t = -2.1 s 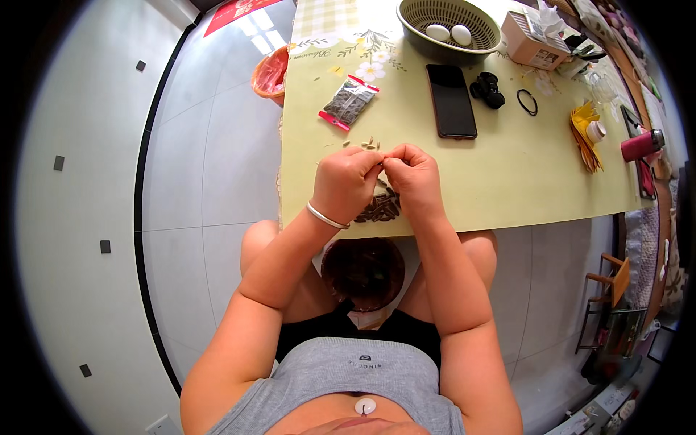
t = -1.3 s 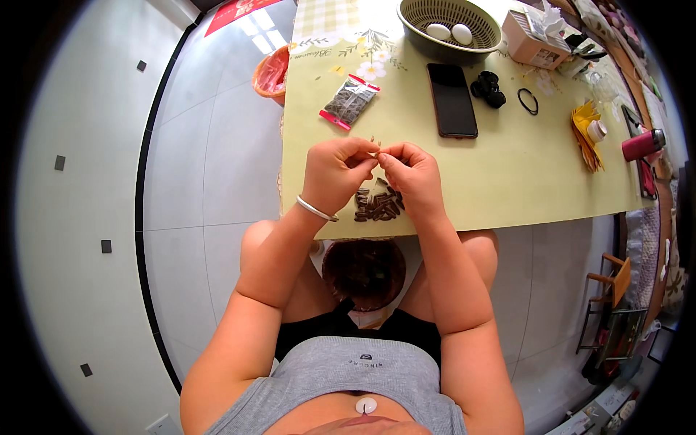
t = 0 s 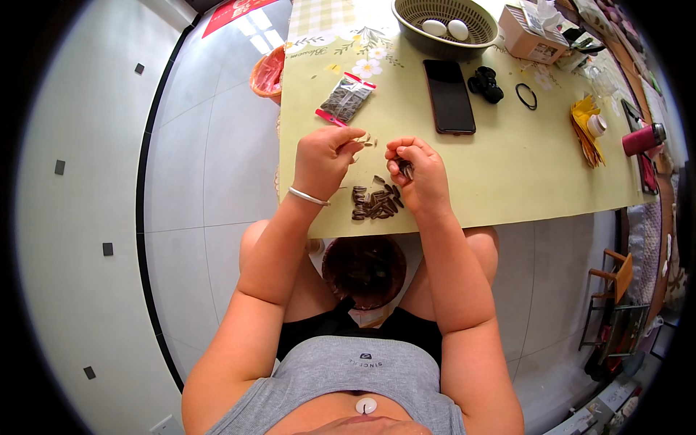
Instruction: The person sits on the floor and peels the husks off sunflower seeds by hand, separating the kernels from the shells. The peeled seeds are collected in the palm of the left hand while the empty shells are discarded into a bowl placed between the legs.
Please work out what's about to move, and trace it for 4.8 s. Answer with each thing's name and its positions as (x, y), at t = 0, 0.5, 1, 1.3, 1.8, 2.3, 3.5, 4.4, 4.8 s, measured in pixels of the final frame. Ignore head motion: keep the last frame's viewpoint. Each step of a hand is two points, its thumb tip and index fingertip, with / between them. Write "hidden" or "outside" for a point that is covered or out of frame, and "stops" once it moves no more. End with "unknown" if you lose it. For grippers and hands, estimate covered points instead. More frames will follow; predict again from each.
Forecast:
handful of empty sunflower shells: (405, 167) (419, 162) hidden hidden hidden hidden (394, 167) (398, 162) (400, 159)
sunflower seed: (380, 179) (382, 182) (380, 151) (381, 155) (377, 157) (378, 161) hidden hidden hidden
left hand: (357, 146)/(361, 133) (378, 180)/(380, 176) (374, 153)/(377, 144) (378, 161)/(380, 152) (373, 163)/(376, 151) (377, 167)/(381, 153) (376, 157)/(377, 150) (370, 149)/(374, 139) (375, 159)/(380, 150)
right hand: (402, 147)/(394, 148) (418, 132)/(408, 141) (383, 151)/(382, 154) (382, 154)/(382, 156) (378, 158)/(380, 163) (382, 159)/(385, 160) (396, 136)/(383, 149) (387, 146)/(385, 150) (380, 154)/(381, 157)

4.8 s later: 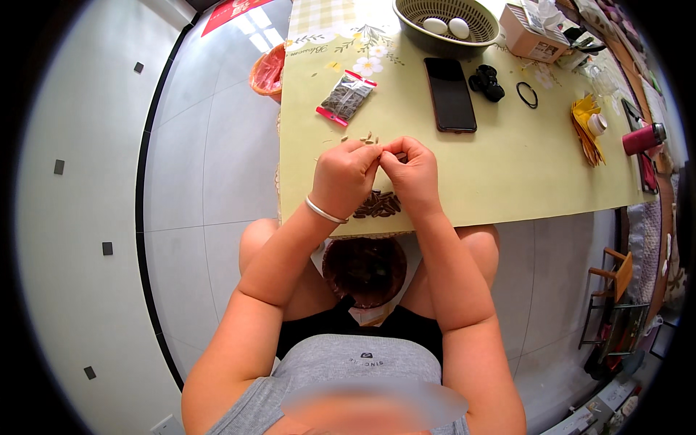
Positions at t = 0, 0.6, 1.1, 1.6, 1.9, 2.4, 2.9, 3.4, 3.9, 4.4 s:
handful of empty sunflower shells: (401, 158) hidden hidden (402, 163) (423, 153) (424, 156) (413, 157) (402, 159) hidden hidden
sunflower seed: (381, 152) (377, 157) (378, 154) (371, 142) hidden hidden hidden hidden hidden hidden
sunflower seed: (397, 189) (397, 189) (397, 189) (397, 189) (397, 189) (391, 169) (384, 147) (382, 153) stops
left hand: (376, 157)/(381, 148) (374, 162)/(378, 152) (372, 153)/(372, 147) (367, 147)/(367, 138) (389, 180)/(395, 171) (388, 182)/(394, 178) (375, 151)/(382, 139) (376, 161)/(382, 150) (375, 160)/(377, 146) (374, 154)/(371, 146)
right hand: (381, 153)/(382, 155) (381, 155)/(385, 159) (384, 154)/(388, 155) (399, 143)/(390, 143) (429, 128)/(419, 137) (425, 129)/(416, 135) (388, 145)/(387, 145) (380, 152)/(381, 155) (385, 153)/(387, 155) (384, 151)/(386, 152)

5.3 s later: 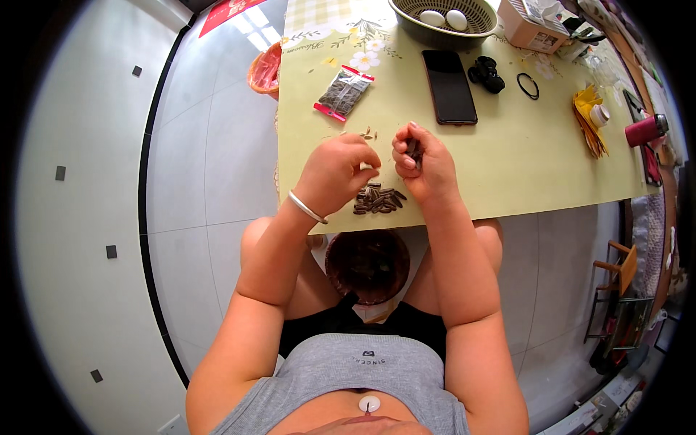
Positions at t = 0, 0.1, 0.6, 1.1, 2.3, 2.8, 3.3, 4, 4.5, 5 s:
handful of empty sunflower shells: (414, 150) (416, 150) (406, 159) hidden hidden (406, 155) (406, 153) (400, 153) (396, 154) (401, 157)
sunflower seed: (374, 186) (375, 185) (378, 148) (380, 144) (378, 144) (357, 136) hidden hidden hidden hidden
sunflower seed: hidden hidden hidden hidden (361, 182) (361, 182) (361, 182) (373, 142) (378, 150) (378, 149)
left hand: (374, 171)/(376, 163) (371, 183)/(376, 177) (372, 154)/(384, 144) (373, 147)/(378, 140) (373, 147)/(374, 138) (346, 139)/(349, 130) (358, 174)/(360, 165) (367, 146)/(371, 134) (374, 158)/(377, 147) (373, 153)/(374, 140)
right hand: (412, 124)/(402, 136) (414, 123)/(405, 134) (397, 132)/(389, 139) (383, 142)/(381, 145) (384, 146)/(384, 146) (404, 133)/(396, 134) (403, 126)/(392, 139) (376, 145)/(374, 147) (376, 151)/(375, 152) (382, 146)/(382, 148)

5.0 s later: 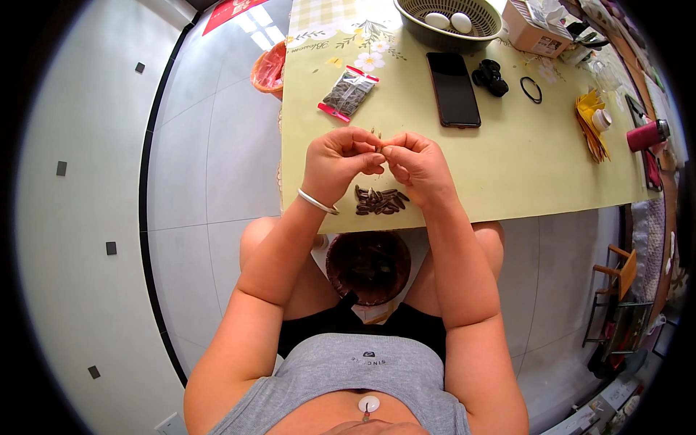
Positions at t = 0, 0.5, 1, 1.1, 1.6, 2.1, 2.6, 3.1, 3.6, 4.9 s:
sunflower seed: (382, 150) (365, 139) hidden hidden hidden hidden hidden hidden hidden hidden
sunflower seed: hidden hidden hidden hidden (377, 192) (377, 146) (381, 148) (380, 150) (377, 146) hidden
left hand: (377, 154)/(378, 141) (363, 144)/(361, 135) (377, 158)/(383, 146) (373, 169)/(378, 156) (369, 194)/(375, 187) (368, 145)/(372, 138) (376, 154)/(379, 145) (377, 157)/(378, 143) (372, 149)/(374, 139) (361, 181)/(369, 175)
right hand: (386, 148)/(386, 149) (399, 143)/(395, 140) (394, 134)/(381, 148) (402, 130)/(388, 144) (407, 130)/(397, 141) (382, 146)/(380, 150) (381, 148)/(380, 153) (384, 150)/(386, 150) (383, 150)/(380, 152) (402, 133)/(393, 141)

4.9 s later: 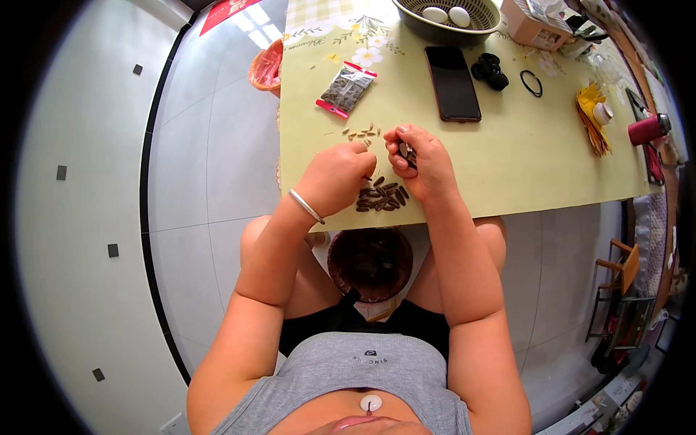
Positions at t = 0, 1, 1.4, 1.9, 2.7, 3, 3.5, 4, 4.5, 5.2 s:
sunflower seed: (369, 181) (378, 146) (373, 149) (374, 151) (357, 136) hidden hidden hidden hidden hidden
sunflower seed: (378, 182) (378, 182) (378, 182) (378, 182) (378, 182) (378, 182) (379, 161) (379, 138) (380, 148) (374, 144)
left hand: (361, 178)/(369, 171) (371, 151)/(380, 141) (370, 156)/(375, 141) (371, 156)/(375, 146) (355, 141)/(357, 132) (379, 149)/(383, 135) (372, 177)/(380, 172) (371, 140)/(379, 132) (377, 151)/(382, 142) (369, 146)/(368, 136)
right hand: (401, 127)/(392, 136) (376, 146)/(379, 149) (377, 148)/(378, 152) (377, 149)/(379, 151) (402, 131)/(396, 132) (397, 128)/(386, 139) (411, 121)/(402, 132) (385, 139)/(383, 141) (383, 147)/(379, 148) (382, 144)/(382, 145)

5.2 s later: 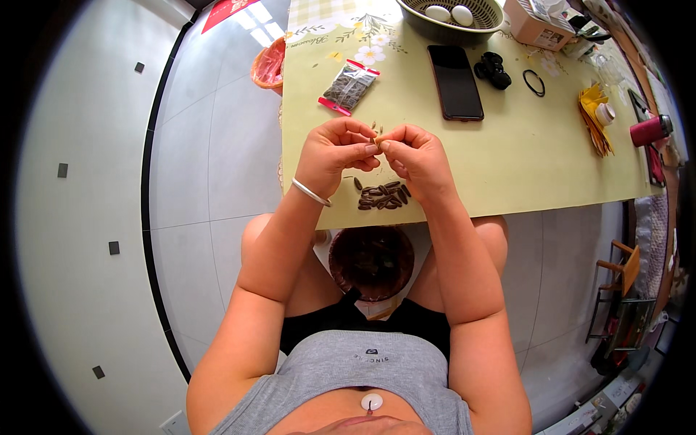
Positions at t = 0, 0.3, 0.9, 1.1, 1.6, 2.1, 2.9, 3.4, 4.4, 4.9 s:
handful of empty sunflower shells: hidden hidden (412, 154) (413, 152) (413, 148) (392, 166) (404, 148) (405, 146) (401, 146) (408, 154)
sunflower seed: (377, 142) (378, 141) (364, 132) hidden hidden hidden hidden hidden hidden hidden
sunflower seed: (358, 184) (358, 184) (358, 184) (358, 184) (358, 184) (375, 139) (383, 144) (380, 150) (377, 144) (366, 132)
left hand: (372, 145)/(371, 134) (375, 144)/(375, 131) (360, 133)/(361, 126) (351, 130)/(357, 122) (354, 184)/(362, 177) (367, 140)/(373, 132) (379, 151)/(382, 142) (376, 154)/(379, 143) (371, 148)/(378, 135) (360, 133)/(364, 127)
right hand: (385, 142)/(385, 144) (386, 142)/(386, 143) (406, 136)/(401, 134) (409, 135)/(401, 133) (409, 122)/(399, 133) (378, 142)/(374, 148) (381, 144)/(384, 148) (383, 146)/(387, 151) (380, 143)/(379, 146) (402, 134)/(400, 133)

